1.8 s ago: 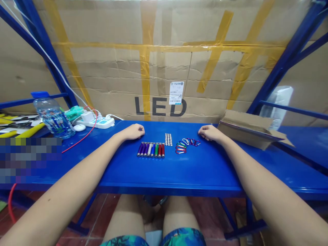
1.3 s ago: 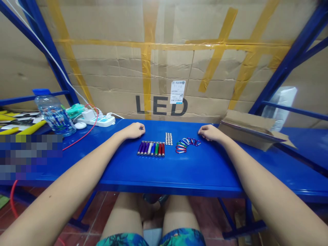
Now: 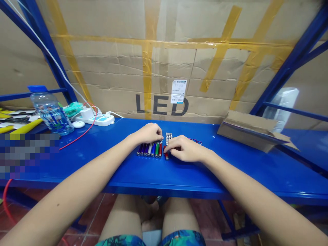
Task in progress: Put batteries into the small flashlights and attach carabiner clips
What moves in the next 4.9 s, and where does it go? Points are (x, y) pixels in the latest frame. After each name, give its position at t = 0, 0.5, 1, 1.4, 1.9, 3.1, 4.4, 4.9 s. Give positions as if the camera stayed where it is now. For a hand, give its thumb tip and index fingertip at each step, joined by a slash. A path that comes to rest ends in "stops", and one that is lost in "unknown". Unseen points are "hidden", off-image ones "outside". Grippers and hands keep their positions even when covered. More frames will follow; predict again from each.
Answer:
red mini flashlight body: (167, 154) (168, 150) (184, 129) (183, 131) (181, 135) stops
left hand: (163, 138)/(161, 140) (165, 132)/(165, 134) (167, 142)/(167, 146) (167, 145)/(168, 147) (170, 149)/(168, 151) (176, 138)/(177, 139) (170, 152)/(168, 153) (177, 136)/(177, 135)
right hand: (173, 151)/(164, 156) (168, 154)/(170, 151) (187, 136)/(181, 133) (184, 137)/(181, 135) (182, 139)/(178, 138) stops

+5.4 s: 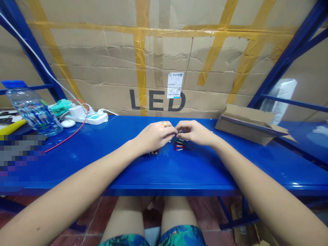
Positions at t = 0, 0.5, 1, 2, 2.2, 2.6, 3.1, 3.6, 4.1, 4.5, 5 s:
red mini flashlight body: (179, 132) (179, 130) (180, 131) (179, 133) (178, 132) (171, 126) (148, 110) (158, 118) (159, 123) stops
silver flashlight end cap: hidden hidden hidden hidden hidden hidden hidden (164, 117) (164, 121) stops
silver button battery: (170, 141) hidden hidden (175, 135) (175, 133) hidden hidden hidden hidden hidden hidden
left hand: (174, 134)/(177, 135) (169, 142)/(167, 145) (168, 143)/(169, 147) (173, 134)/(175, 136) (173, 134)/(174, 134) (171, 127)/(171, 126) (151, 109)/(153, 107) (163, 120)/(163, 120) (159, 119)/(159, 128) (163, 125)/(162, 129) (162, 120)/(162, 127)
right hand: (178, 136)/(176, 135) (179, 134)/(176, 133) (179, 136)/(175, 134) (176, 138)/(175, 138) (176, 138)/(174, 137) (172, 133)/(169, 129) (158, 134)/(155, 137) (166, 116)/(167, 117) (164, 121)/(165, 122) (163, 124)/(167, 125) (163, 122)/(168, 124)

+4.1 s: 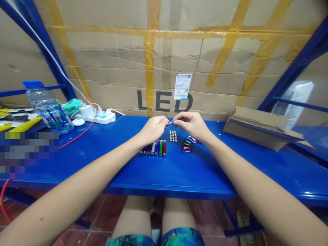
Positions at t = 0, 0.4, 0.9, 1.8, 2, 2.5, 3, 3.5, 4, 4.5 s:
left hand: (168, 120)/(167, 129) (171, 126)/(170, 130) (170, 121)/(170, 128) (170, 128)/(170, 130) (173, 125)/(171, 128) (173, 128)/(171, 128) (172, 126)/(171, 128) (170, 123)/(170, 128) (171, 128)/(171, 129) (170, 128)/(170, 128)

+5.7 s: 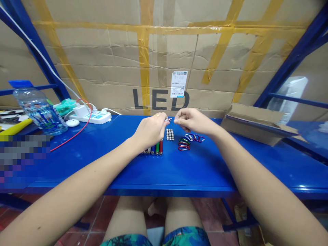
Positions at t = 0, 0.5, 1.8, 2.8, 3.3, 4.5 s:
red carabiner clip: (183, 149) (181, 149) (172, 119) (170, 120) (171, 119) (173, 118)
right hand: (173, 122)/(177, 124) (186, 152)/(183, 152) (170, 114)/(175, 119) (168, 114)/(173, 122) (170, 115)/(176, 122) (174, 117)/(177, 123)

